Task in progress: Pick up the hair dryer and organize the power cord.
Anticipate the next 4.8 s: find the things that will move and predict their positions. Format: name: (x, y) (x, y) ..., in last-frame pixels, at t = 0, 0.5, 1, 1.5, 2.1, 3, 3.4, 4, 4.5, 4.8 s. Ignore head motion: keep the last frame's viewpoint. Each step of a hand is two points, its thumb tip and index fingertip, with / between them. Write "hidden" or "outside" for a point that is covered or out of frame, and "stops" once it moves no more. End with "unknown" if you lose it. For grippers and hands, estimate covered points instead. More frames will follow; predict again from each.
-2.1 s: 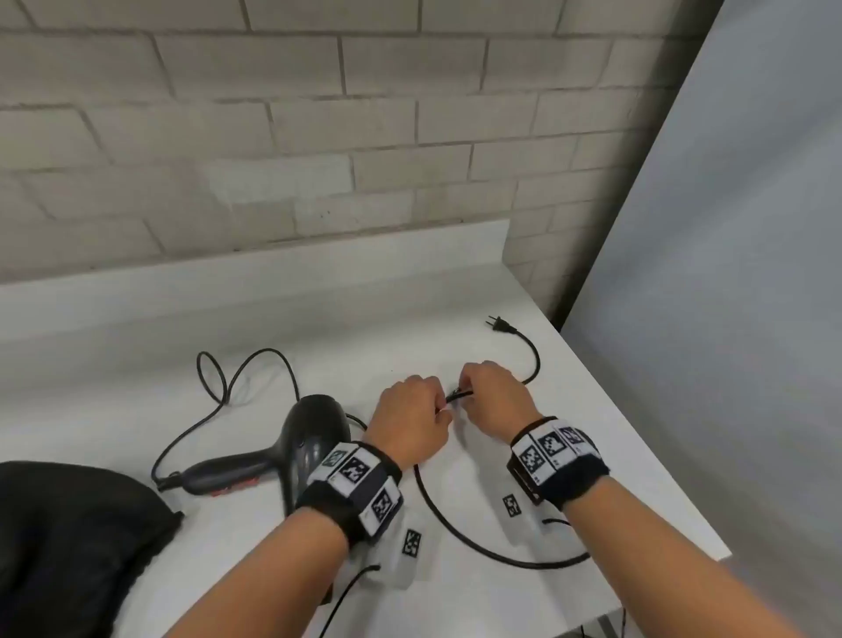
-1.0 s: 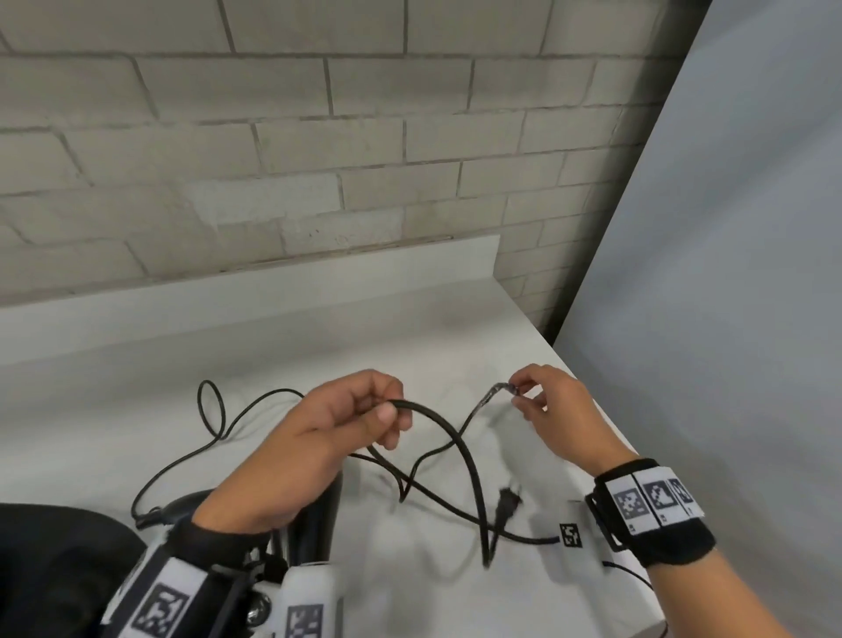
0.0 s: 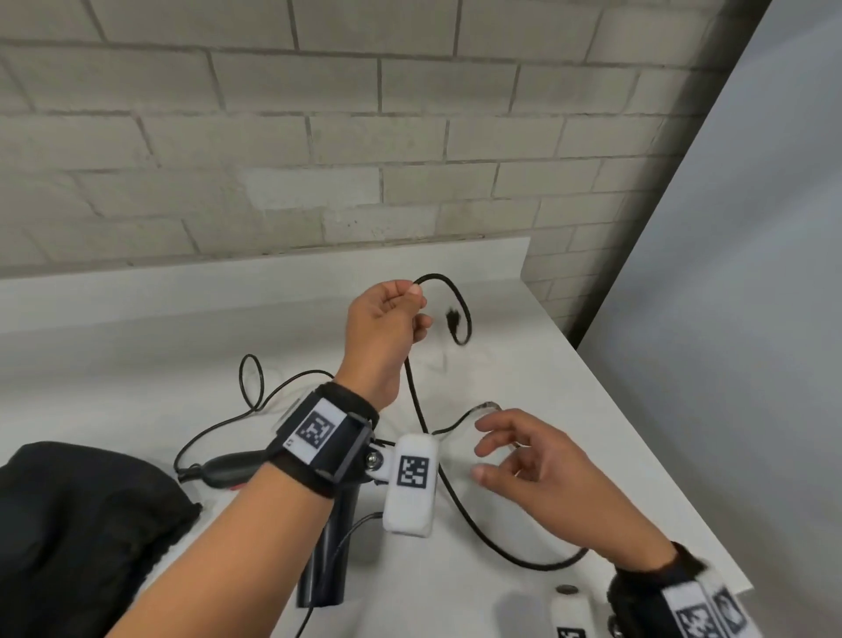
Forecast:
black hair dryer: (331, 526) (331, 526) (331, 526) (331, 526) (331, 526) (298, 493) (248, 536) (249, 558) (178, 555) (239, 511)
black power cord: (416, 395) (449, 403) (454, 430) (475, 438) (450, 486) (311, 322) (339, 340) (335, 373) (329, 343) (302, 417)
left hand: (413, 291)/(420, 291) (436, 342)/(448, 337) (389, 408)/(385, 405) (289, 424)/(262, 427) (235, 441)/(229, 441) (268, 306)/(287, 340) (247, 294)/(267, 349) (302, 373)/(317, 404) (234, 299)/(259, 344) (262, 353)/(266, 348)
right hand: (470, 470)/(475, 431) (439, 465)/(424, 416) (459, 397)/(472, 425) (513, 422)/(509, 433) (487, 473)/(467, 460) (332, 386)/(356, 317) (372, 363)/(372, 376) (374, 381)/(388, 307) (412, 371)/(378, 374) (351, 444)/(291, 435)

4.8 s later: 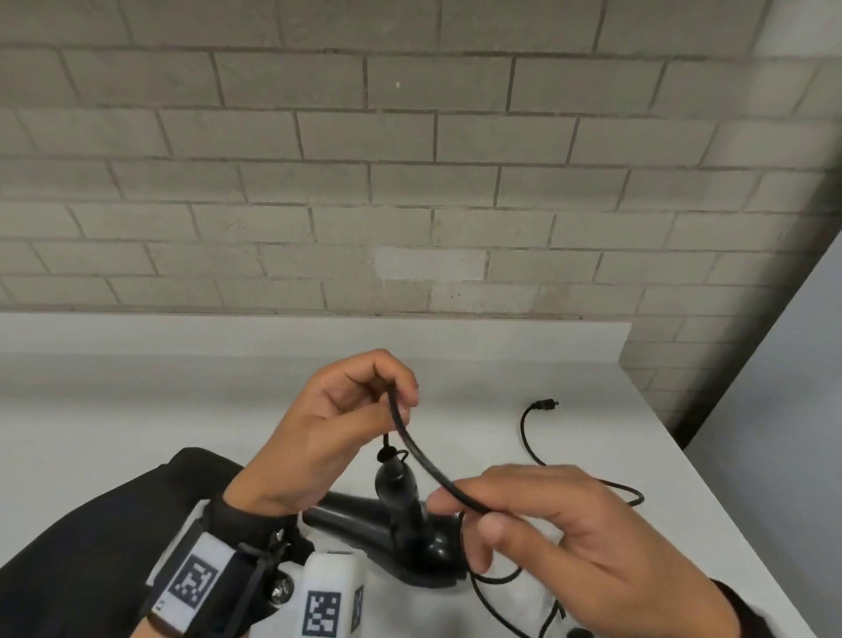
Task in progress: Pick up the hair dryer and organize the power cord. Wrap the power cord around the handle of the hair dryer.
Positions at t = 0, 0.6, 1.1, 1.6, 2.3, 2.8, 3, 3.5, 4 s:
black hair dryer: (401, 537) (401, 553) (391, 575) (394, 587) (396, 585) (382, 580) (374, 582) (380, 582) (378, 557)
black power cord: (434, 471) (369, 488) (410, 553) (442, 478) (456, 407) (501, 520) (508, 495) (489, 399) (468, 404)
left hand: (405, 410)/(409, 407) (356, 358)/(383, 401) (380, 376)/(378, 415) (411, 420)/(416, 429) (410, 430)/(428, 434) (385, 433)/(393, 417) (380, 425)/(363, 449) (359, 380)/(327, 429) (379, 368)/(374, 422)
right hand: (477, 503)/(427, 485) (396, 525)/(382, 507) (474, 535)/(456, 550) (472, 450)/(469, 445) (477, 459)/(469, 463) (591, 420)/(577, 411) (630, 397)/(616, 402) (485, 475)/(535, 387) (551, 425)/(505, 428)

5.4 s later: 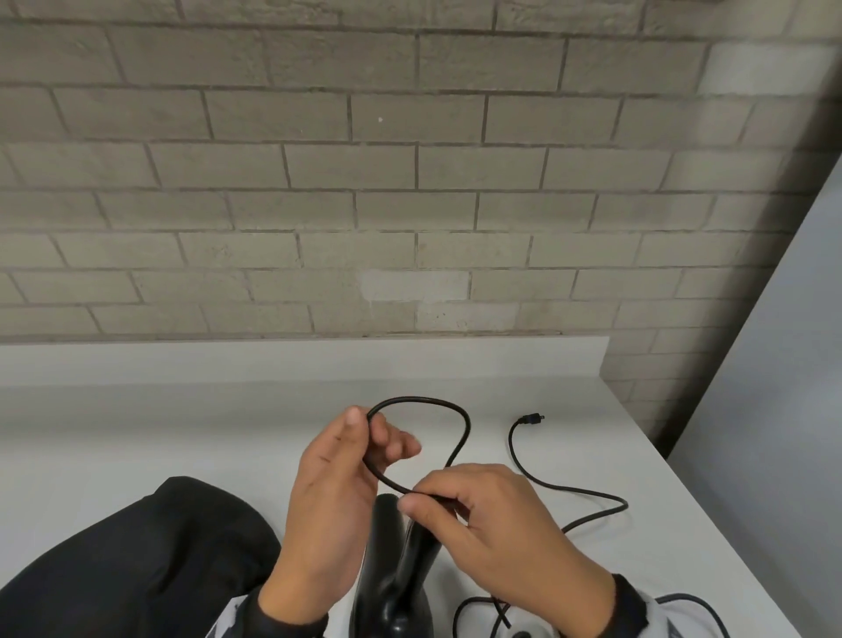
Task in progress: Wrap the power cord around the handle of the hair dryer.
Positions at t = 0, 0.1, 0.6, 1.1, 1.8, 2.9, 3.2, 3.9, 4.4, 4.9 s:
black hair dryer: (392, 585) (393, 585) (383, 592) (396, 590) (401, 583) (406, 571) (418, 578) (446, 628) (388, 584) (382, 571)
black power cord: (454, 428) (452, 427) (407, 498) (442, 443) (435, 436) (429, 518) (422, 465) (507, 437) (543, 353) (518, 396)
left hand: (360, 402)/(388, 445) (339, 400)/(368, 433) (278, 386)/(313, 403) (330, 414)/(352, 439) (334, 399)/(383, 385) (359, 377)/(384, 393) (340, 381)/(376, 409) (468, 472)/(440, 433) (372, 404)/(384, 420) (375, 409)/(390, 421)
right hand: (404, 504)/(415, 512) (403, 506)/(416, 517) (475, 532)/(476, 553) (487, 418)/(486, 445) (444, 415)/(438, 432) (451, 483)/(460, 485) (447, 489)/(451, 504) (593, 335)/(592, 343) (616, 405)/(621, 430) (519, 397)/(551, 337)

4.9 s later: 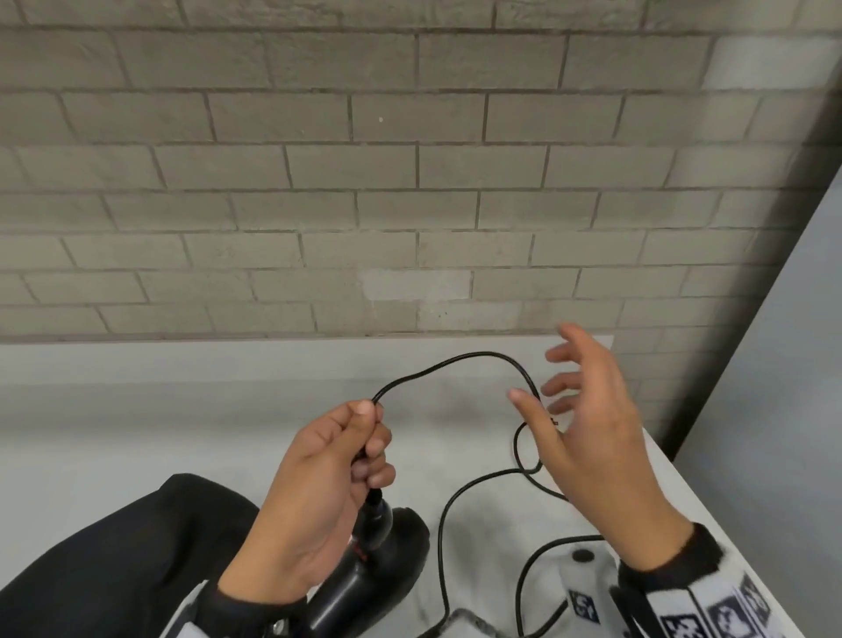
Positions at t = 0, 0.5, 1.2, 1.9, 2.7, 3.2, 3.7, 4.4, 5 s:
black hair dryer: (375, 568) (408, 584) (321, 513) (411, 567) (413, 568) (410, 567) (410, 566) (407, 568) (406, 577)
black power cord: (513, 395) (418, 372) (425, 400) (430, 462) (428, 418) (428, 414) (439, 426) (412, 444) (443, 445)
left hand: (370, 407)/(385, 419) (352, 369)/(388, 382) (247, 341)/(271, 319) (397, 406)/(422, 407) (405, 422)/(426, 439) (362, 403)/(385, 421) (353, 401)/(376, 418) (384, 404)/(414, 423) (417, 425)/(430, 468)
right hand: (515, 395)/(547, 335) (446, 400)/(433, 376) (530, 444)/(522, 448) (463, 451)/(465, 479) (444, 395)/(428, 421) (451, 465)/(440, 461) (529, 505)/(521, 509) (439, 497)/(433, 503) (431, 464)/(427, 396)

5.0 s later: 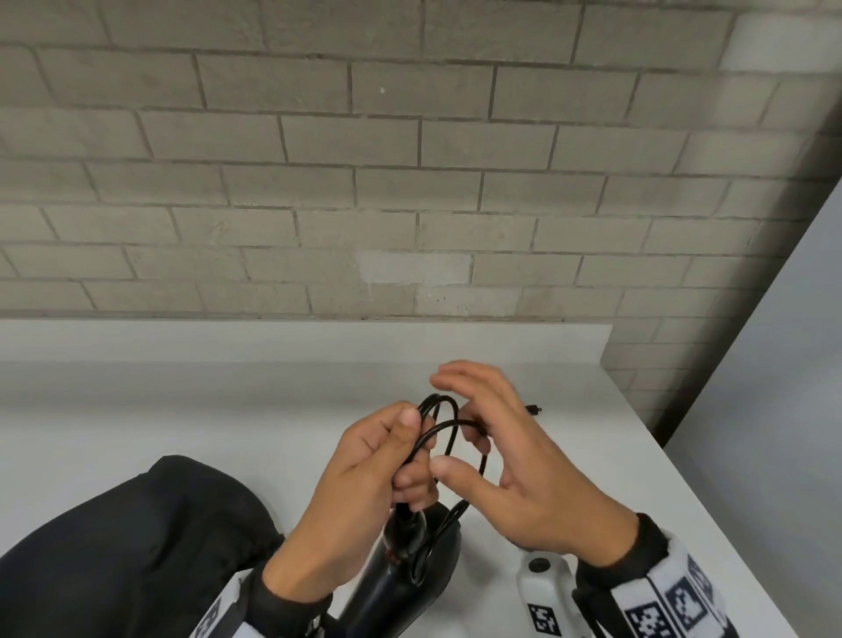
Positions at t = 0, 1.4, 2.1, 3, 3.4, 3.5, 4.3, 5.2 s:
black hair dryer: (405, 568) (415, 566) (398, 566) (382, 554) (319, 540) (327, 547) (362, 558) (365, 560)
black power cord: (445, 434) (455, 446) (428, 441) (376, 413) (348, 404) (354, 408) (358, 413) (386, 414)
left hand: (418, 413)/(431, 458) (426, 416)/(441, 450) (385, 419)/(410, 428) (298, 385)/(326, 389) (260, 383)/(290, 388) (274, 384)/(303, 390) (279, 389)/(307, 397) (329, 395)/(367, 395)
right hand: (432, 453)/(429, 383) (472, 450)/(456, 449) (441, 509)/(437, 493) (491, 559)/(509, 566) (531, 505)/(545, 524) (515, 510)/(516, 501) (441, 509)/(433, 532) (407, 566)/(472, 578)

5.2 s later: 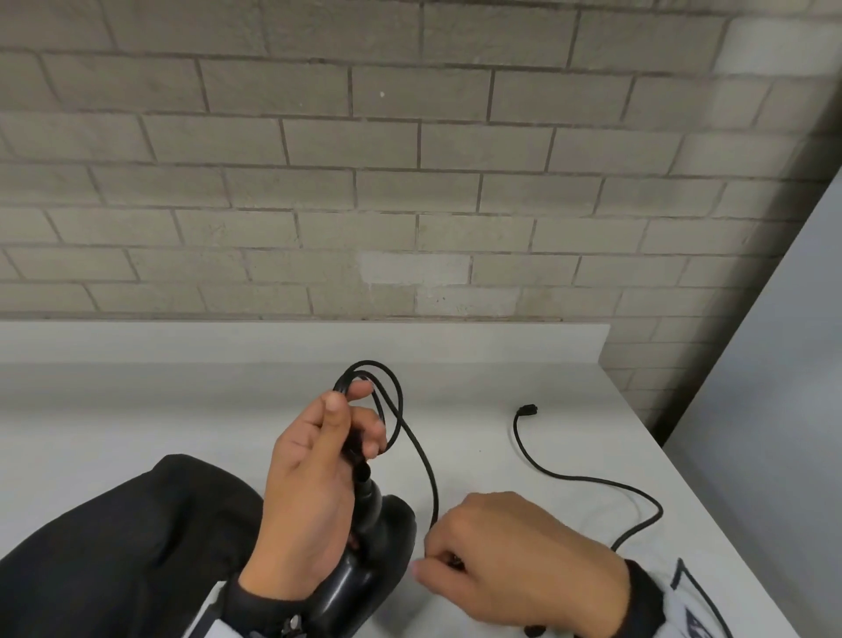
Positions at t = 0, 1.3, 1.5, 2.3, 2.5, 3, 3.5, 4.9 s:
black hair dryer: (368, 553) (382, 564) (373, 565) (382, 579) (384, 581) (381, 572) (396, 588) (397, 555)
black power cord: (388, 410) (430, 450) (434, 453) (424, 457) (422, 460) (431, 467) stops
left hand: (332, 392)/(370, 392) (401, 420)/(438, 435) (428, 439)/(448, 444) (385, 401)/(403, 477) (386, 407)/(403, 491) (394, 423)/(418, 485) (421, 461)/(433, 480) (415, 446)/(420, 479)
right hand: (409, 559)/(473, 570) (443, 442)/(427, 428) (452, 450)/(433, 439) (436, 445)/(421, 454) (433, 451)/(428, 464) (444, 443)/(449, 464) (460, 445)/(439, 398) (439, 467)/(424, 464)

